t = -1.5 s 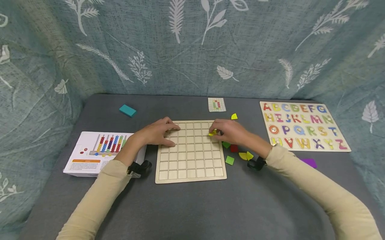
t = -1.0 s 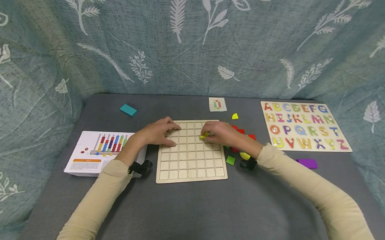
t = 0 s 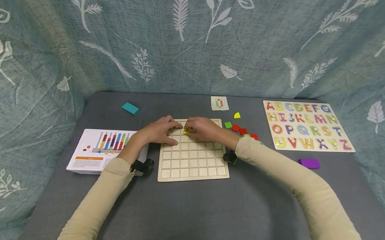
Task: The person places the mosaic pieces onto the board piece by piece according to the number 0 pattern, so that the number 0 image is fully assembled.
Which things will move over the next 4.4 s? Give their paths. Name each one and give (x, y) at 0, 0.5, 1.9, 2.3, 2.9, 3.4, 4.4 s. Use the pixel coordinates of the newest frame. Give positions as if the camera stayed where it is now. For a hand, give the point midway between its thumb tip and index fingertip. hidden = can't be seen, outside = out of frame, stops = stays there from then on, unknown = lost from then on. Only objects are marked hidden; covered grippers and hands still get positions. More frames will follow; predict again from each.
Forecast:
right hand: (179, 133) (177, 135) (224, 125) (226, 113) (227, 115) stops

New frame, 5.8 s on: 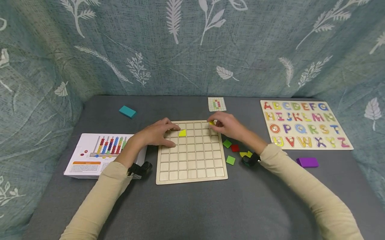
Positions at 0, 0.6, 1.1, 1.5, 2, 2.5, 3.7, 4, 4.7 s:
yellow quarter-circle tile: (212, 123) (199, 131) stops
right hand: (201, 125) (188, 134) (187, 133) (187, 133) (187, 134) (189, 136) (233, 140) (236, 143) (238, 143)

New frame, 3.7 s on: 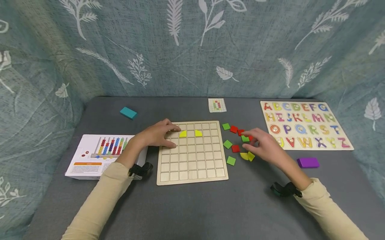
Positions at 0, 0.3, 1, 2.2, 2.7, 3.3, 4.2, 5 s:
red square tile: (252, 138) (252, 138) (252, 138) (252, 138) (252, 138) (253, 138) (190, 133) (190, 134)
right hand: (233, 140) (236, 144) (238, 144) (240, 141) (241, 139) (242, 139) (182, 134) (182, 137)

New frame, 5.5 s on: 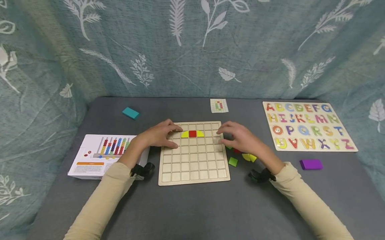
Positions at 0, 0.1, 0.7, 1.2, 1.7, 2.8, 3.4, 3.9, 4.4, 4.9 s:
red square tile: (236, 130) (236, 130) (236, 130) (236, 130) (235, 129) (236, 129) (226, 125) (208, 135) (202, 140) (203, 139)
right hand: (209, 138) (218, 136) (234, 136) (228, 130) (226, 129) (225, 130) (215, 128) (197, 139) (192, 143) (192, 143)

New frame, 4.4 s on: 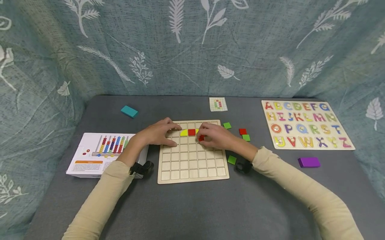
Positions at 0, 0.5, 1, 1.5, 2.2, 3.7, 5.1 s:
right hand: (191, 141) (191, 141) (191, 142) (191, 141) (194, 143) (235, 132) (230, 132)

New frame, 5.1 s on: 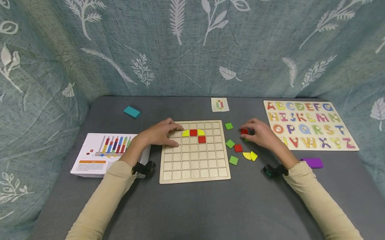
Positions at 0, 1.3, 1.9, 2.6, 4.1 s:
red square tile: (244, 131) (244, 131) (243, 132) (243, 132) (204, 147)
right hand: (232, 133) (230, 132) (230, 134) (230, 134) (194, 150)

